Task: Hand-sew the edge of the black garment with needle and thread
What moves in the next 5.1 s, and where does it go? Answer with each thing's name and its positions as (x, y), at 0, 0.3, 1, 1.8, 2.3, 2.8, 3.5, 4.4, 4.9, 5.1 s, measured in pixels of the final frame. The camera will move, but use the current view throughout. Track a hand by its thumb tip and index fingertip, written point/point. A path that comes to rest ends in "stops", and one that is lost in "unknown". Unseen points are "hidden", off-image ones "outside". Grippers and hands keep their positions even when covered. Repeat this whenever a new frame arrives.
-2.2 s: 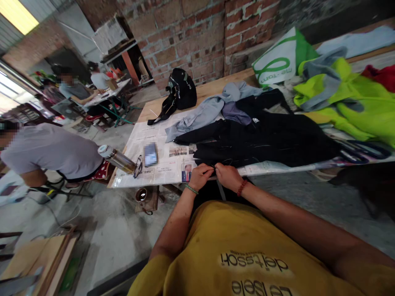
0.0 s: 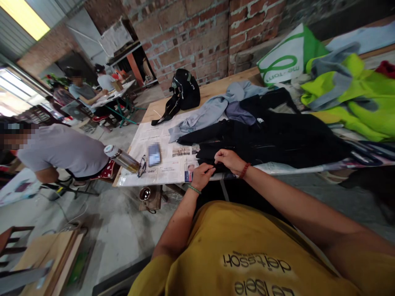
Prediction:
sewing needle with thread: (215, 161) (220, 156) (221, 144) (231, 152) (216, 168) (215, 169) (217, 164) (214, 166) stops
right hand: (215, 158)/(215, 159) (221, 148)/(223, 149) (225, 148)/(220, 148) (234, 154)/(229, 152) (221, 168)/(214, 170) (221, 169)/(215, 172) (220, 164)/(217, 164) (213, 162)/(215, 166) stops

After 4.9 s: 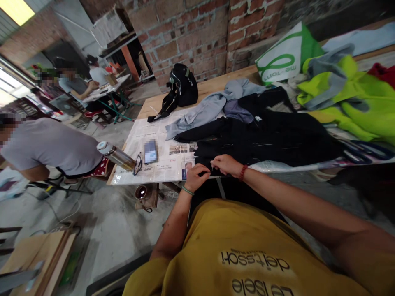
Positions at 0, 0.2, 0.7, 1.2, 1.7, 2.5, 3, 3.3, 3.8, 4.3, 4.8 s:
right hand: (211, 162)/(212, 167) (211, 162)/(213, 167) (210, 163)/(212, 168) (211, 162)/(212, 167) (211, 163)/(213, 168) (214, 174)/(210, 170) (211, 168)/(210, 170) (212, 167)/(210, 170) (212, 163)/(210, 166) (212, 159)/(211, 161) (211, 163)/(210, 162)

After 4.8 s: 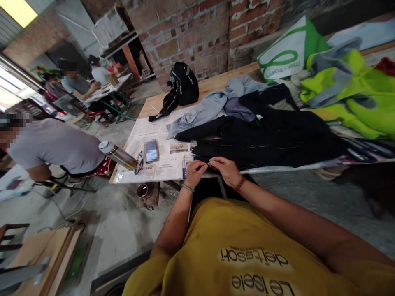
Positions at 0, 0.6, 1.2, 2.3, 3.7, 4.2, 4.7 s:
black zip-up garment: (267, 136) (266, 137) (265, 137) (261, 139) stops
sewing needle with thread: (209, 162) (210, 161) (221, 157) (225, 152) (219, 172) stops
left hand: (207, 165)/(208, 167) (209, 164)/(210, 166) (215, 159)/(218, 159) (220, 164)/(221, 166) (215, 168)/(216, 166) (216, 169)/(219, 168) (216, 171)/(220, 171)
right hand: (210, 162)/(210, 161) (212, 160)/(210, 160) (222, 153)/(221, 156) (229, 145)/(230, 147) (222, 173)/(219, 176) stops

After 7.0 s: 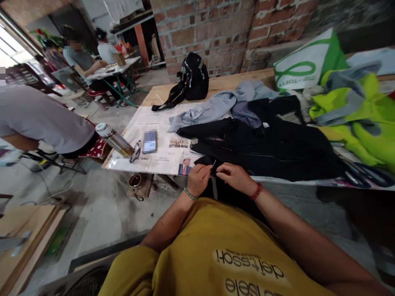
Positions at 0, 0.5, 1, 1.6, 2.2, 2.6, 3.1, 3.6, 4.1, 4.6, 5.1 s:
sewing needle with thread: (214, 164) (215, 165) (214, 166) (215, 168) (213, 168) (220, 162) (219, 158) (215, 161) (219, 160) (215, 156) (230, 154)
right hand: (218, 172)/(217, 174) (224, 168)/(222, 168) (214, 168)/(214, 167) (217, 168)/(215, 169) (214, 168)/(215, 170) (222, 157)/(224, 160) (218, 153)/(222, 156) (215, 162)/(217, 164) (220, 155)/(223, 156) (225, 149)/(226, 151) (235, 152)/(235, 149)

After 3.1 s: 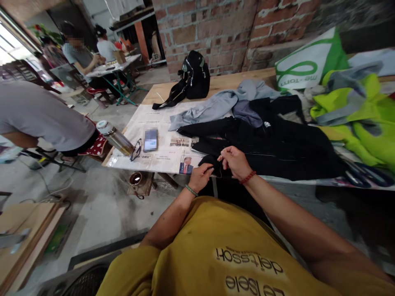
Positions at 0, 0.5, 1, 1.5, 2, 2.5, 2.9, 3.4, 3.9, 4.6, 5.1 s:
sewing needle with thread: (220, 156) (217, 159) (221, 158) (217, 154) (232, 152) (247, 142) (254, 141) (219, 156) (210, 160) (213, 162) (213, 164)
left hand: (212, 169)/(214, 167) (212, 170)/(215, 167) (211, 170)/(214, 168) (211, 170)/(214, 167) (211, 169)/(213, 166) (211, 169)/(213, 166) (211, 168)/(213, 165) (206, 164)/(208, 161) (205, 165)/(206, 161) (209, 169)/(211, 166) (211, 170)/(213, 168)
right hand: (220, 151)/(224, 154) (217, 160)/(219, 162) (222, 153)/(225, 155) (227, 147)/(228, 150) (238, 150)/(237, 147) (264, 130)/(267, 132) (272, 127)/(274, 126) (222, 156)/(215, 157) (217, 161)/(208, 161) (217, 160)/(210, 156) (215, 160)/(215, 152)

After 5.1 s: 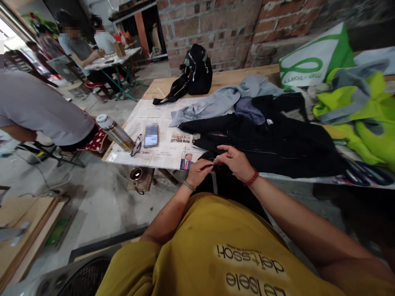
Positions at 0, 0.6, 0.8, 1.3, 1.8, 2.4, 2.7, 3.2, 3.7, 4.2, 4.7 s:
left hand: (212, 166)/(215, 164) (213, 167)/(216, 165) (213, 168)/(215, 166) (213, 167)/(214, 166) (210, 162)/(210, 161) (209, 158)/(208, 161) (209, 158)/(208, 161) (212, 161)/(212, 161) (214, 160)/(214, 159) (212, 159)/(211, 161) (217, 166)/(217, 166)
right hand: (217, 157)/(217, 148) (217, 154)/(221, 162) (215, 154)/(221, 163) (214, 156)/(222, 164) (219, 156)/(217, 150) (228, 166)/(227, 160) (222, 165)/(219, 160) (229, 157)/(225, 156) (227, 156)/(227, 159) (232, 169)/(232, 173) (219, 168)/(219, 173)

